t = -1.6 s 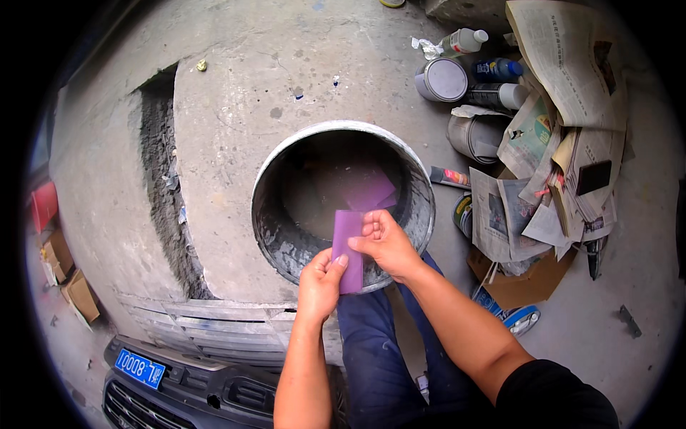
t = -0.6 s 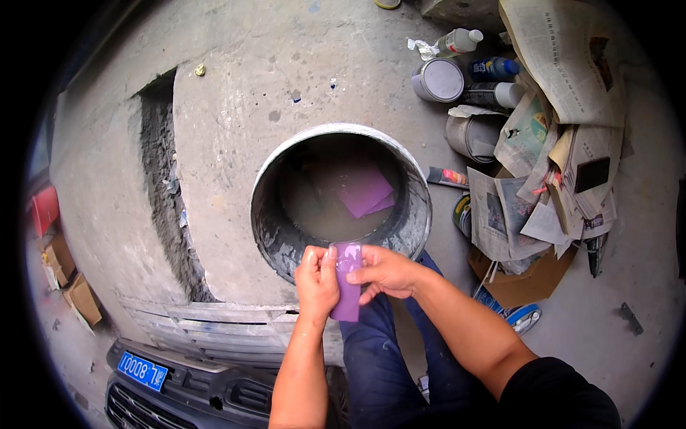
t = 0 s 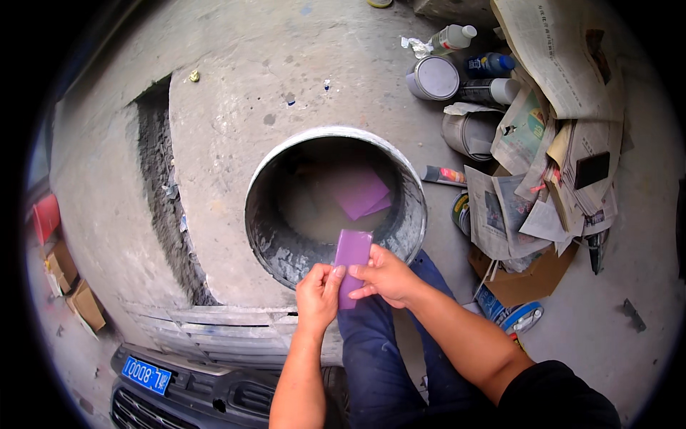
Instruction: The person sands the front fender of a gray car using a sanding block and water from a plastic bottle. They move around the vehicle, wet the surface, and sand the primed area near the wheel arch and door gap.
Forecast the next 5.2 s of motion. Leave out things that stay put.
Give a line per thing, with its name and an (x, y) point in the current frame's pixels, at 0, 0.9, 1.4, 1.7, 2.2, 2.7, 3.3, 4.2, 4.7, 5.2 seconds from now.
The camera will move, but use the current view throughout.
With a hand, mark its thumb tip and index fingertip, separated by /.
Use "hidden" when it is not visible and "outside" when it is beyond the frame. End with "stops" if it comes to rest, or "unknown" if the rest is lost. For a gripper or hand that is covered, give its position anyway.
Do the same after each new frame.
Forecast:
folded purple sandpaper: (352, 266) (377, 254) (379, 256) (376, 259) (397, 255) (359, 357) outside outside outside outside
translucent plastic water bottle: hidden hidden hidden hidden (344, 225) (340, 330) (315, 405) outside outside outside
left hand: (337, 264)/(333, 279) (363, 195)/(346, 181) (341, 203)/(337, 190) (331, 233)/(325, 224) (355, 249)/(340, 205) (373, 338)/(315, 308) (339, 414)/(288, 396) outside outside outside
right hand: (351, 267)/(346, 256) (380, 258)/(381, 246) (383, 260)/(387, 251) (380, 264)/(388, 260) (397, 258)/(398, 236) (382, 399)/(388, 352) outside outside outside outside

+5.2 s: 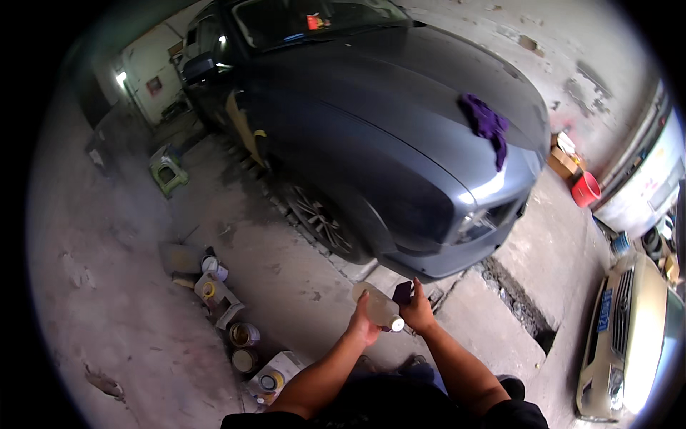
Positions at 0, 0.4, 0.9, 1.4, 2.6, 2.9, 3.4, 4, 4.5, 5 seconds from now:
folded purple sandpaper: (403, 293) (327, 243) (275, 198) (258, 166) (227, 116) (227, 115) (260, 105) (250, 94) (253, 98) (243, 99)
translucent plastic water bottle: (376, 306) (308, 265) (260, 218) (234, 188) (241, 110) (260, 58) (266, 49) (262, 55) stops
left hand: (363, 292)/(382, 296) (290, 256)/(314, 258) (246, 213)/(263, 211) (221, 184)/(237, 184) (238, 109)/(235, 109) (229, 112)/(220, 110) (263, 108)/(251, 101) (254, 91)/(243, 94) (255, 95)/(244, 96) (246, 103)/(238, 93)
right hand: (397, 303)/(417, 279) (323, 254)/(332, 234) (271, 204)/(280, 189) (256, 167)/(264, 159) (244, 125)/(252, 113) (251, 73)/(258, 62) (261, 54)/(270, 46) (257, 62)/(266, 52) stops

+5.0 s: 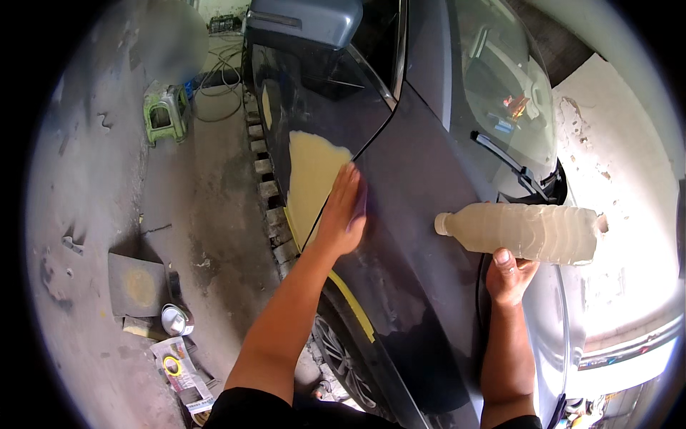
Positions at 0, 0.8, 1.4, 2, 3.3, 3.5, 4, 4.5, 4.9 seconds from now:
folded purple sandpaper: (359, 199) (370, 203) (394, 242) (374, 189) (407, 218) (419, 229) (386, 177) (409, 239) (419, 272)
translucent plastic water bottle: (521, 233) (513, 233) (514, 232) (513, 231) (507, 235) (511, 235) (515, 227) stops
left hand: (357, 212)/(355, 175) (391, 206)/(349, 191) (402, 227)/(357, 217) (383, 187)/(348, 178) (405, 223)/(378, 189) (414, 232)/(384, 191) (396, 191)/(363, 158) (405, 237)/(391, 190) (417, 269)/(402, 223)
right hand: (500, 252)/(524, 205) (491, 256)/(523, 206) (489, 253)/(516, 207) (486, 254)/(515, 206) (484, 258)/(513, 207) (485, 253)/(513, 207) (495, 241)/(514, 209) stops

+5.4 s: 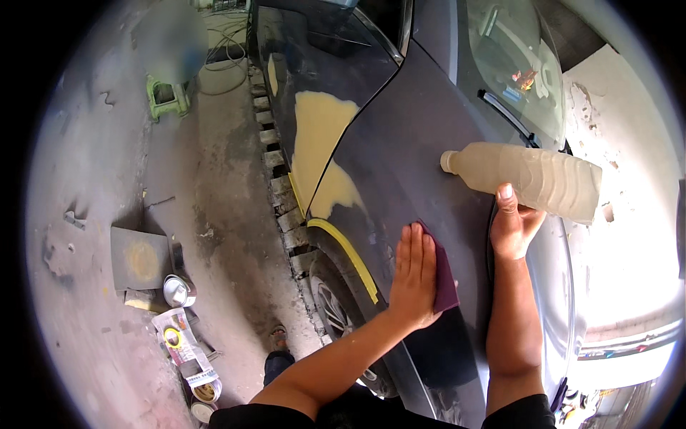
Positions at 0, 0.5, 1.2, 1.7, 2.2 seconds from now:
folded purple sandpaper: (442, 275) (458, 303) (396, 162) (390, 185) (410, 246)
translucent plastic water bottle: (525, 178) (522, 178) (558, 235) (554, 238) (553, 243)
left hand: (445, 258)/(418, 217) (462, 294)/(444, 252) (421, 183)/(389, 145) (415, 196)/(376, 163) (425, 249)/(385, 218)
right hand: (504, 186)/(519, 158) (506, 192)/(519, 168) (554, 249)/(560, 220) (549, 253)/(554, 219) (548, 257)/(555, 223)

